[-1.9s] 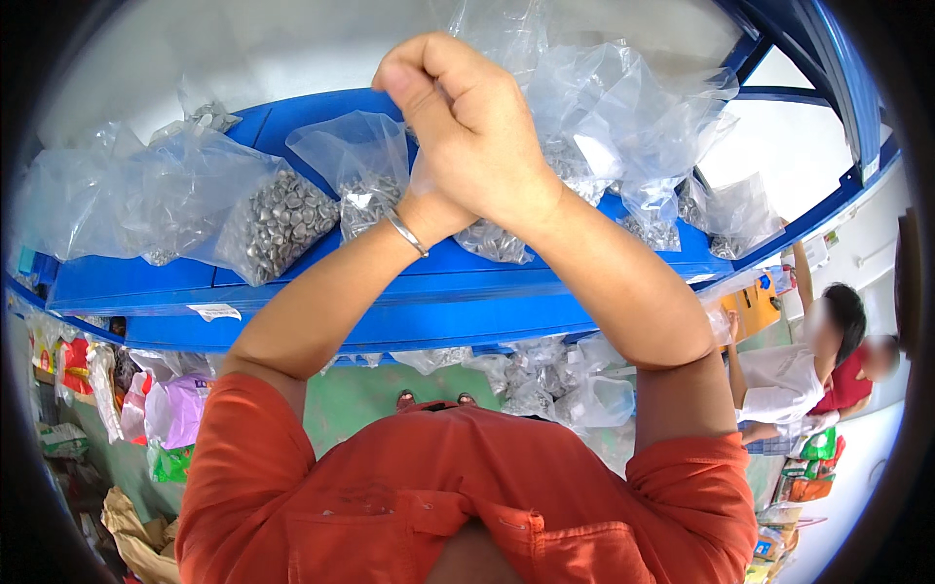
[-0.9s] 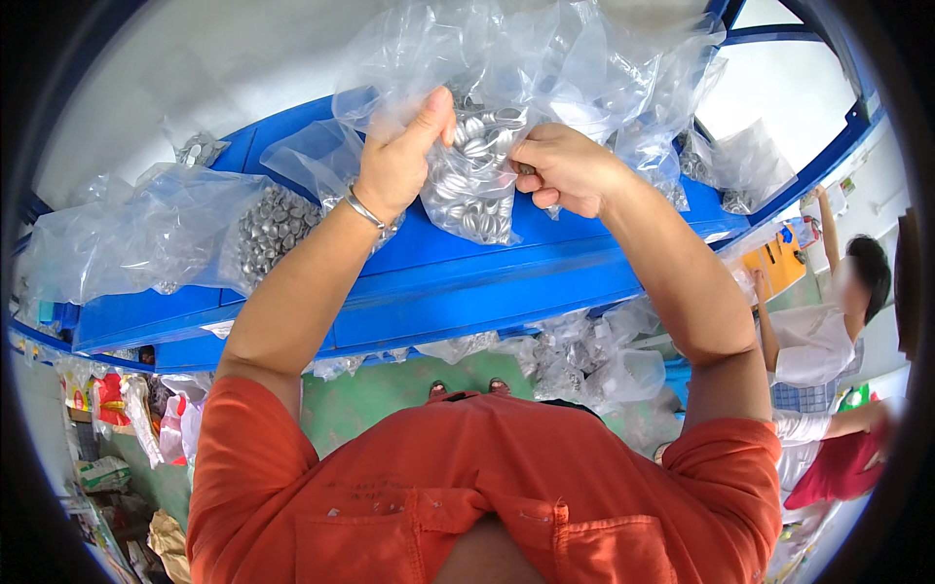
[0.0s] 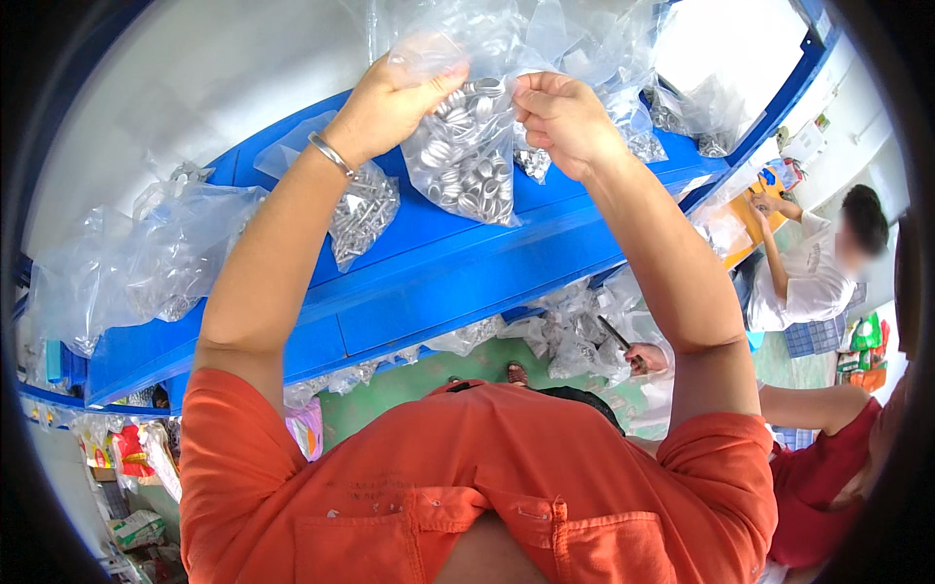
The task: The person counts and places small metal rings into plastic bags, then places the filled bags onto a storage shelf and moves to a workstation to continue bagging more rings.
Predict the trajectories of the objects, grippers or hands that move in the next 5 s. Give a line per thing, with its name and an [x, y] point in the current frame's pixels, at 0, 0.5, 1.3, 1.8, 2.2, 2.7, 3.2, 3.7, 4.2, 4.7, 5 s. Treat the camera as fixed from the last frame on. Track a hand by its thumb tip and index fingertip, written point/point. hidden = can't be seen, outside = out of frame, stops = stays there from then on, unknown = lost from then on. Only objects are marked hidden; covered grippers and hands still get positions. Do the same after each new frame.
clear bag of shiny metal rings: [465, 146] [471, 169] [528, 428] [462, 473] [460, 533] outside [416, 583] [403, 532] [396, 513] [438, 582] outside
single metal ring: hidden hidden hidden [528, 551] outside outside outside outside [475, 579] hidden hidden
left hand: [460, 77]/[459, 84] [451, 135]/[459, 107] [521, 427]/[539, 407] [465, 478]/[469, 475] [464, 543]/[466, 539] outside outside [394, 544]/[400, 543] [384, 523]/[386, 523] outside outside
right hand: [515, 96]/[510, 93] [505, 133]/[500, 140] [553, 432]/[556, 425] [515, 562]/[549, 543] outside outside outside outside/[490, 574] outside/[491, 565] outside outside

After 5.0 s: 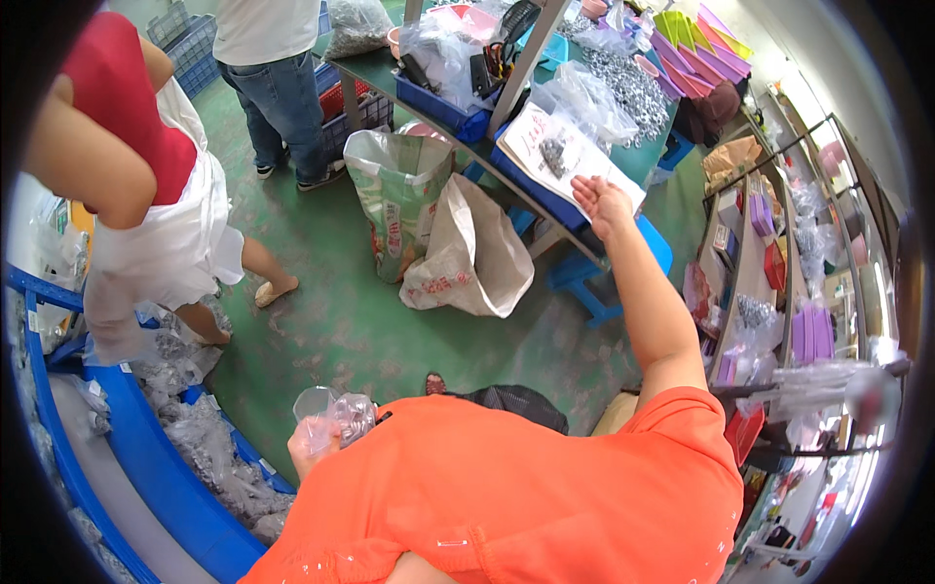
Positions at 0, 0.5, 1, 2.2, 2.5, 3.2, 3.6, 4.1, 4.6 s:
clear bag of shiny metal rings: [339, 416] [370, 341] [456, 334] [466, 502] [461, 532] [440, 511] [443, 513] [435, 502] [440, 480]
small clear bag of tiny metal parts: [554, 153] [554, 153] [559, 150] [332, 184] [274, 205] [325, 146] [352, 135] [421, 141] [573, 132]
left hand: [335, 428]/[331, 432] [363, 351]/[360, 356] [454, 342]/[449, 347] [470, 504]/[472, 509] [468, 535]/[467, 540] [448, 515]/[447, 517] [451, 518]/[449, 521] [446, 514]/[442, 515] [454, 479]/[444, 478]
right hand: [594, 175]/[586, 175] [584, 107]/[585, 107] [565, 128]/[560, 129] [306, 82]/[301, 104] [262, 98]/[243, 111] [313, 55]/[293, 61] [343, 51]/[321, 57] [416, 51]/[407, 59] [579, 60]/[579, 65]

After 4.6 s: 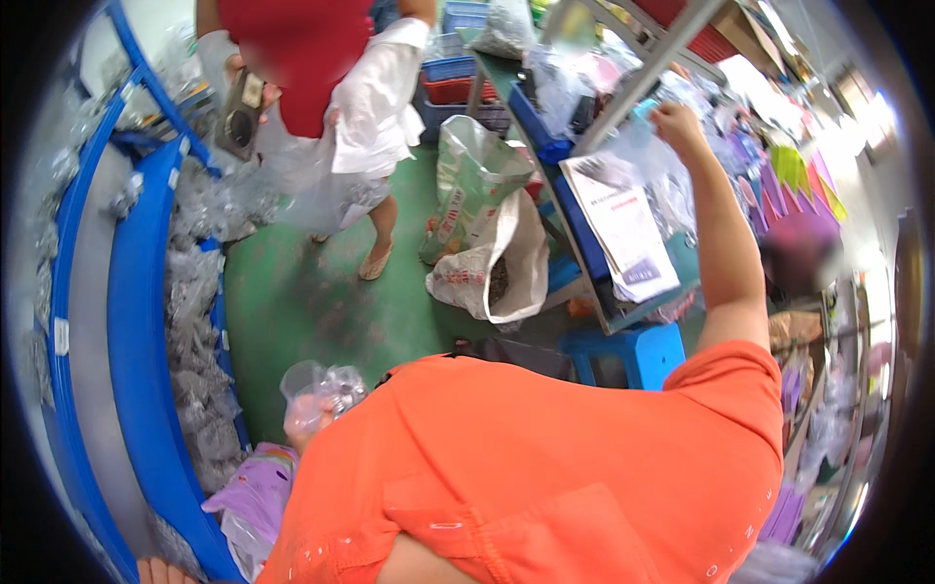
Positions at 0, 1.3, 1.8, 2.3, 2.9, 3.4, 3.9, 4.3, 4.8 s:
clear bag of shiny metal rings: [326, 394] [425, 348] [421, 356] [433, 376] [447, 447] [410, 429] [361, 413] [369, 370] [400, 329]
left hand: [337, 403]/[330, 395] [435, 371]/[418, 359] [436, 382]/[416, 368] [394, 411]/[386, 400] [254, 515]/[271, 500] [277, 518]/[283, 501] [330, 508]/[322, 492] [380, 395]/[365, 387] [416, 350]/[402, 345]
right hand: [653, 114]/[653, 120] [556, 94]/[550, 85] unknown

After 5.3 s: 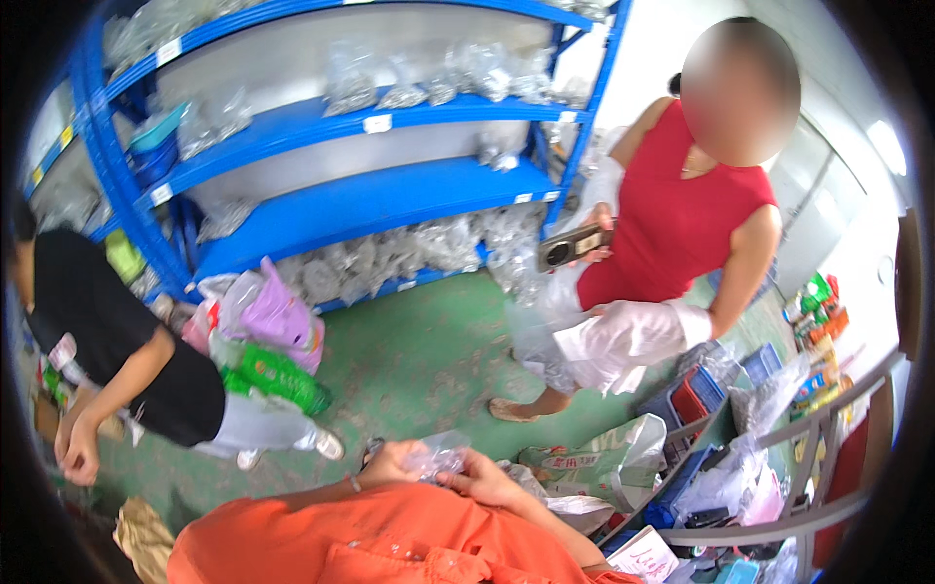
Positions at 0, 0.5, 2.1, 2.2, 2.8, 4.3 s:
clear bag of shiny metal rings: [435, 458] [442, 469] [373, 439] [372, 438] [323, 419] outside
left hand: [421, 472]/[426, 457] [429, 482]/[433, 468] [361, 450]/[368, 440] [359, 449]/[367, 439] [318, 431]/[323, 422] outside
right hand: [439, 474]/[436, 463] [460, 480]/[462, 462] [386, 450]/[382, 448] [384, 449]/[380, 447] [345, 449]/[353, 448] outside

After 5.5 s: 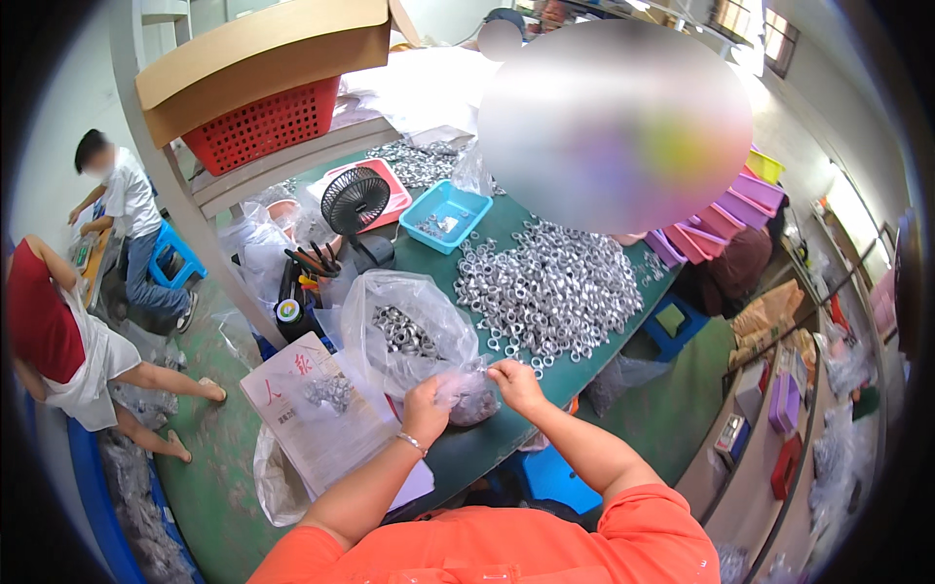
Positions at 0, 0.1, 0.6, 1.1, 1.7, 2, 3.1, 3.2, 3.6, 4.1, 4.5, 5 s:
clear bag of shiny metal rings: [467, 396] [470, 390] [466, 433] [468, 422] [460, 433] stops
empty clear plastic bag: hidden hidden hidden hidden [557, 64] [553, 63] [380, 422] [387, 439] outside outside [423, 553] [269, 554]
clear bag with a few metal rings: hidden hidden hidden hidden [432, 314] [432, 314] hidden hidden hidden hidden [473, 390] [539, 370]
left hand: [449, 394]/[451, 383] [452, 386]/[457, 371] [452, 435]/[455, 434] [465, 440]/[449, 433] [440, 459]/[430, 457] [423, 449]/[420, 448] [445, 423]/[433, 447] [460, 453]/[442, 466] outside outside [388, 560]/[388, 556] [350, 490]/[313, 480]
right hand: [491, 372]/[493, 371] [492, 366]/[495, 366] [487, 370]/[485, 346] [596, 206]/[596, 192] [579, 61]/[578, 56] [581, 56]/[583, 58] [504, 423]/[451, 377] [516, 497]/[435, 469] [409, 504]/[421, 508] [487, 419]/[484, 411] [467, 379]/[463, 378] [512, 324]/[508, 338]

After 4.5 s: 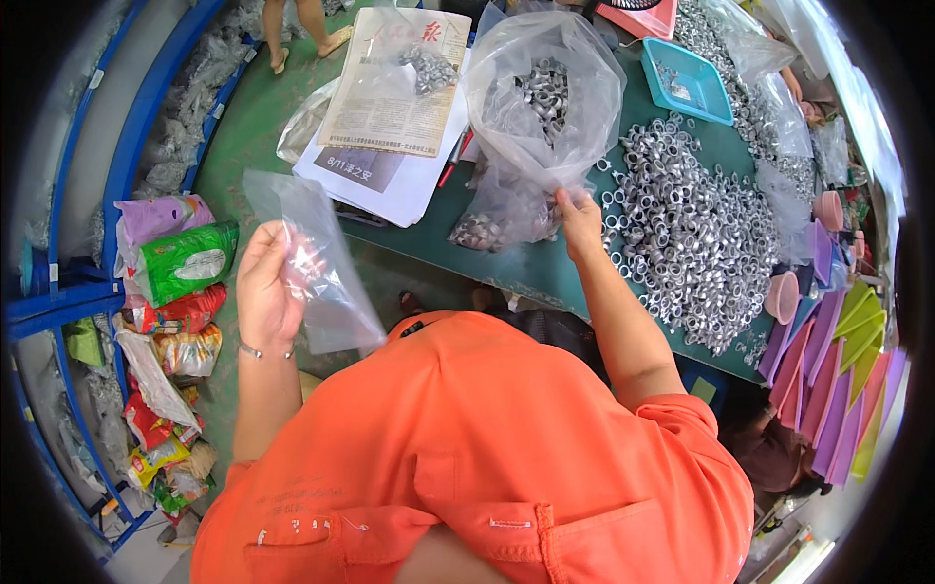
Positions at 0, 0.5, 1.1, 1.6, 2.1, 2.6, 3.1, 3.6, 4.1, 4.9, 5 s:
clear bag of shiny metal rings: [492, 222] [492, 222] [492, 222] [492, 222] [492, 222] [492, 222] [492, 222] [492, 222] [492, 222] [495, 212] [491, 201]
empty clear plastic bag: [314, 263] [177, 124] [452, 134] [668, 153] [658, 188] [632, 192] [653, 210] [712, 124] [794, 10] hidden hidden
clear bag with a few metal rings: [548, 209] [616, 251] [499, 285] [590, 226] [606, 209] [583, 217] stops
left hand: [280, 234]/[285, 232] [318, 130]/[296, 90] [508, 217]/[534, 193] [591, 301]/[625, 228] [623, 175]/[624, 184] [627, 152]/[614, 151] [622, 210]/[589, 165] [575, 97]/[550, 110] [475, 146]/[463, 140] [484, 202]/[483, 198] [459, 174]/[465, 176]
right hand: [555, 192]/[553, 187] [655, 176]/[634, 183] [435, 214]/[418, 183] [620, 144]/[597, 130] [664, 191]/[642, 184] [647, 219]/[655, 189] [706, 203]/[701, 204] [751, 180]/[755, 188] unknown

